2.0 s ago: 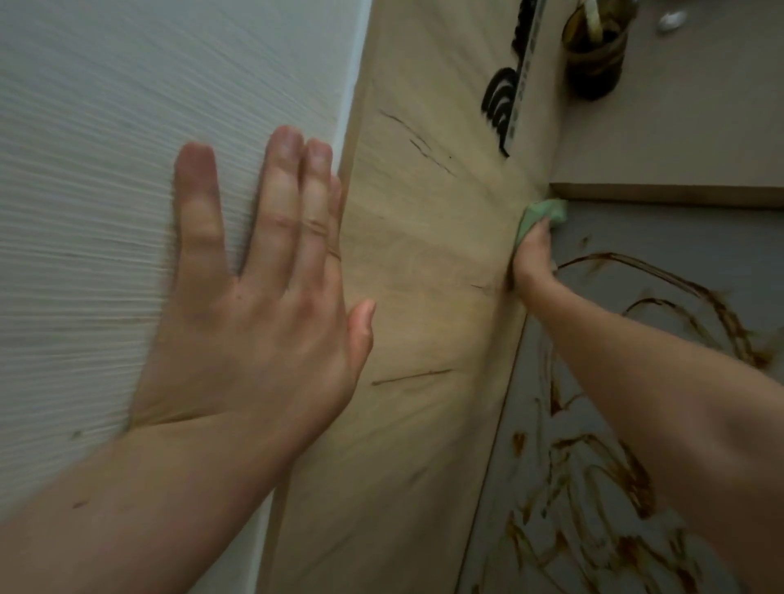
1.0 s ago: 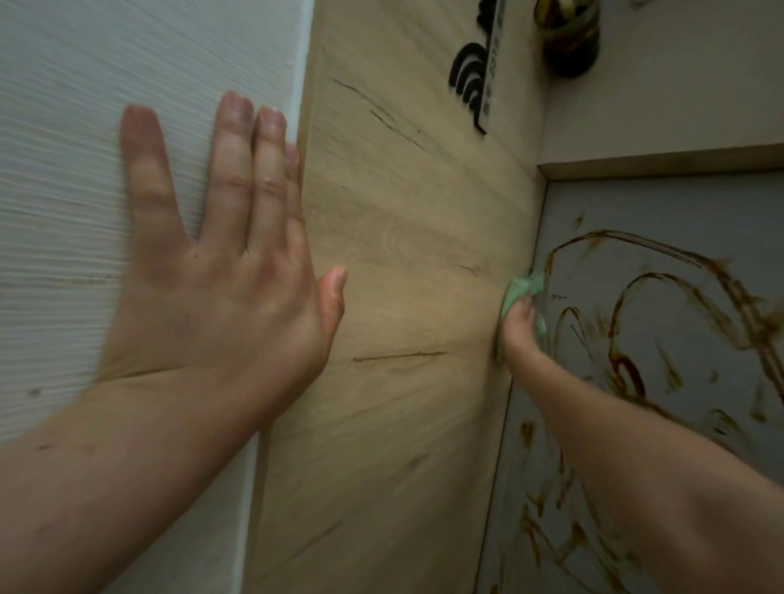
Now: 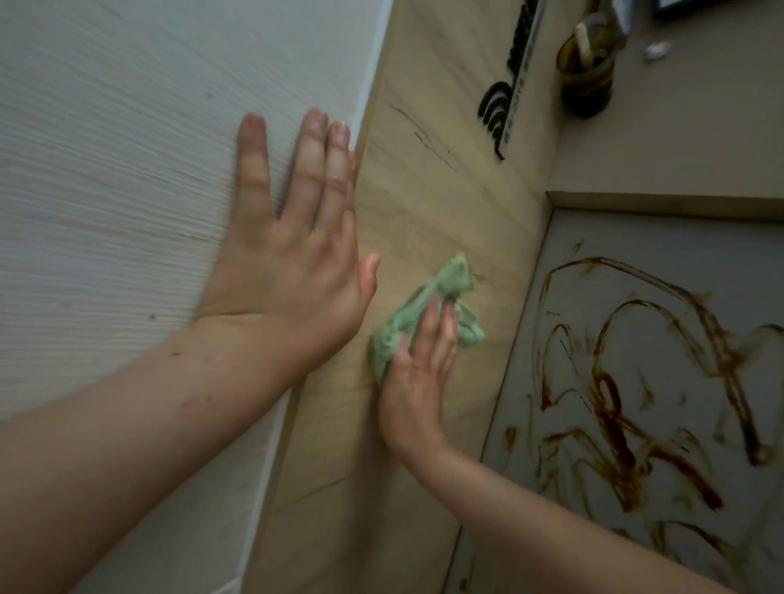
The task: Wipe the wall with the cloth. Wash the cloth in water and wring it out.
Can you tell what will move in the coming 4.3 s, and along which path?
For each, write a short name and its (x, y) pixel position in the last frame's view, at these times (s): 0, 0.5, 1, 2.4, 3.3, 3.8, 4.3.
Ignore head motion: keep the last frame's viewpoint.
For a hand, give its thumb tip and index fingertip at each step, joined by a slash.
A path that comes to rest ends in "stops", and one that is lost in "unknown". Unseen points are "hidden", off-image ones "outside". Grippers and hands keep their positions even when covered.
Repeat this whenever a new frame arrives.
green cloth: (423, 312) (439, 309) (351, 466) hidden hidden hidden hidden
left hand: (384, 240)/(343, 131) (380, 242)/(343, 142) outside unknown
right hand: (403, 332)/(437, 289) (447, 308)/(470, 300) (349, 445)/(371, 430) unknown

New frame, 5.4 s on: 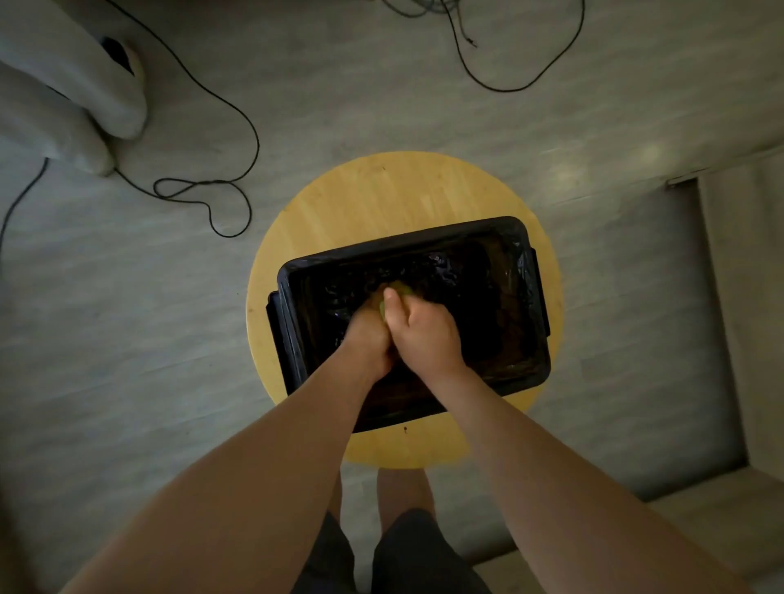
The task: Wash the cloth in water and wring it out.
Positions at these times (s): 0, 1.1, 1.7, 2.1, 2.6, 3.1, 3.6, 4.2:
green cloth: (392, 300) (399, 322) (374, 302) (402, 309) (383, 298) (396, 314) (379, 304) (405, 311)
left hand: (393, 295)/(410, 309) (387, 317)/(405, 305) (369, 289)/(395, 303) (393, 315)/(411, 299) (376, 283)/(404, 299) (382, 314)/(397, 305) (378, 299)/(394, 308) (387, 302)/(393, 308)
right hand: (388, 292)/(395, 328) (408, 281)/(418, 297) (373, 310)/(383, 340) (416, 274)/(424, 295) (377, 295)/(381, 311) (411, 281)/(421, 287) (369, 312)/(378, 334) (405, 304)/(408, 305)

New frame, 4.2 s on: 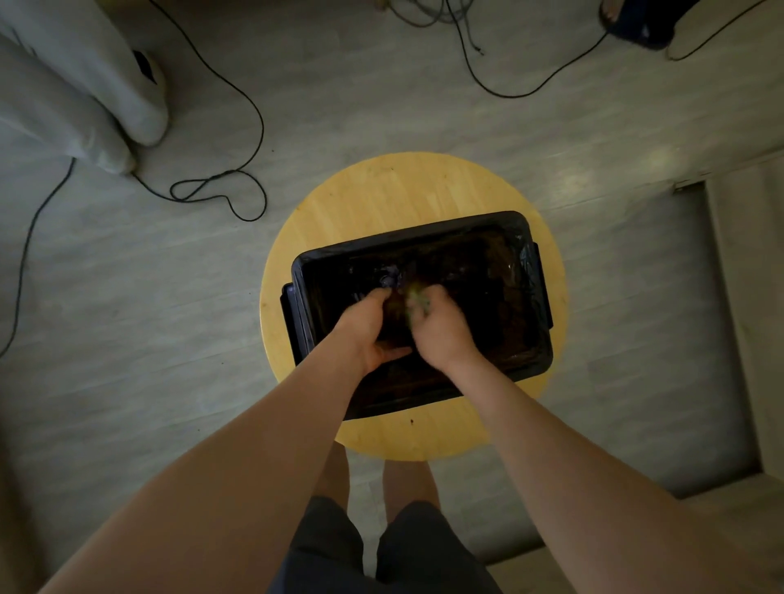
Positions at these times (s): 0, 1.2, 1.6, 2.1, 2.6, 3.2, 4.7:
green cloth: (414, 303) (442, 313) (443, 326) (460, 326) (460, 333) (444, 329) (430, 315)
left hand: (396, 293)/(403, 299) (431, 274)/(444, 294) (428, 295)/(433, 308) (476, 316)/(478, 324) (466, 386)/(451, 369) (425, 315)/(433, 299) (411, 297)/(422, 280)
right hand: (414, 296)/(416, 297) (457, 256)/(437, 290) (444, 296)/(440, 311) (484, 281)/(474, 271) (456, 353)/(457, 298) (442, 358)/(448, 357) (423, 348)/(440, 345)

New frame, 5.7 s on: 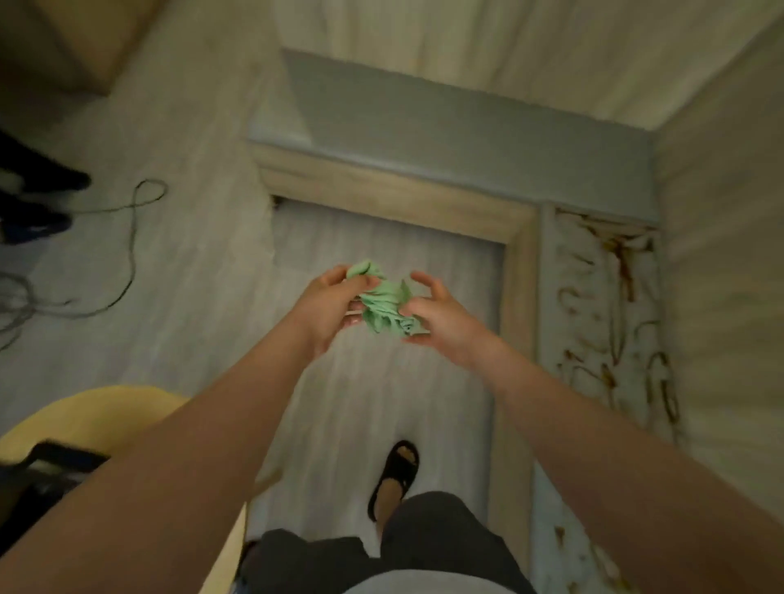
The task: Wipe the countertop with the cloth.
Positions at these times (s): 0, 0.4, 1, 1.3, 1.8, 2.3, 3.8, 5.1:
green cloth: (385, 303) (631, 238) (782, 102) outside outside outside (582, 230) (604, 287)
left hand: (378, 285)/(377, 281) (637, 206)/(639, 206) outside outside outside outside (579, 226)/(595, 222) (599, 283)/(623, 287)
right hand: (397, 310)/(402, 278) (661, 231)/(654, 249) outside outside outside outside (575, 230)/(590, 234) (593, 280)/(607, 296)

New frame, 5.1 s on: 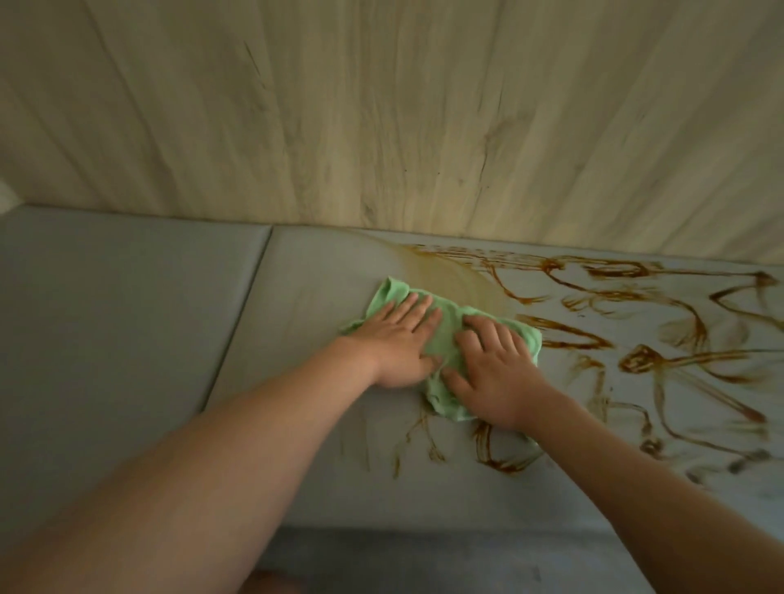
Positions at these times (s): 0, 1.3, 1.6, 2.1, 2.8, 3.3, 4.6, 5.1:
green cloth: (447, 343) (496, 372) (413, 436) (512, 449) (578, 331) (550, 282) outside outside
left hand: (440, 354)/(438, 305) (374, 358)/(352, 286) (374, 356)/(350, 287) (407, 349)/(408, 315) (520, 399)/(506, 323) (516, 400)/(512, 321) (726, 414)/(668, 339) (736, 422)/(654, 321)
right hand: (446, 369)/(458, 338) (458, 365)/(451, 354) (384, 469)/(357, 436) (484, 483)/(456, 436) (549, 328)/(542, 293) (507, 267)/(516, 249) outside outside

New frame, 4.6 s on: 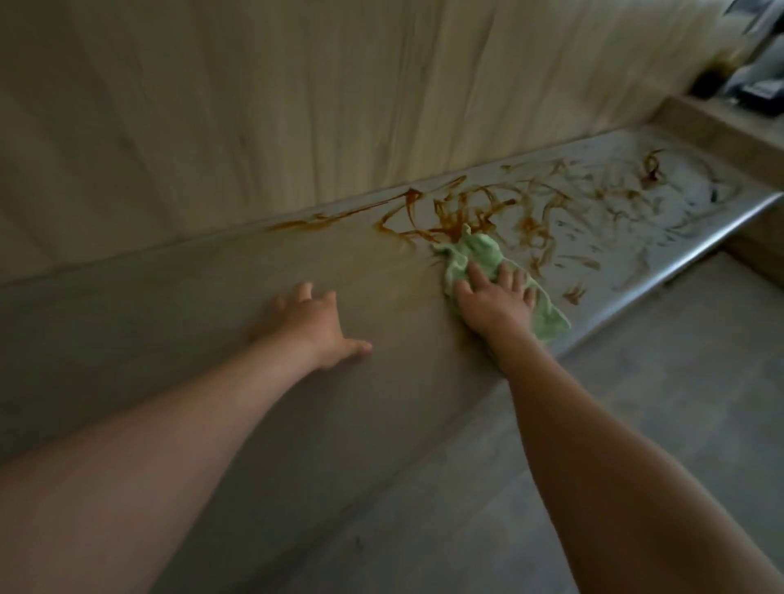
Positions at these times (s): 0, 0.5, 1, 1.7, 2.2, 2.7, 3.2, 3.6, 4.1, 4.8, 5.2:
green cloth: (496, 284) (506, 292) (454, 241) (303, 239) (441, 198) (498, 226) (521, 306) (594, 218) (545, 194) (520, 182) (555, 236)
left hand: (376, 347)/(327, 292) (398, 343)/(322, 276) (397, 347)/(319, 290) (388, 350)/(315, 294) (391, 349)/(316, 293) (393, 349)/(318, 288) (404, 322)/(366, 264) (531, 259)/(476, 216) (524, 270)/(461, 220) (520, 273)/(456, 226) (521, 272)/(464, 220)
right hand: (456, 278)/(467, 259) (477, 291)/(483, 266) (417, 246)/(423, 222) (290, 249)/(262, 236) (421, 201)/(425, 186) (483, 235)/(481, 216) (529, 326)/(497, 303) (578, 220)/(574, 205) (525, 192)/(525, 188) (510, 186)/(497, 174) (554, 250)/(535, 230)

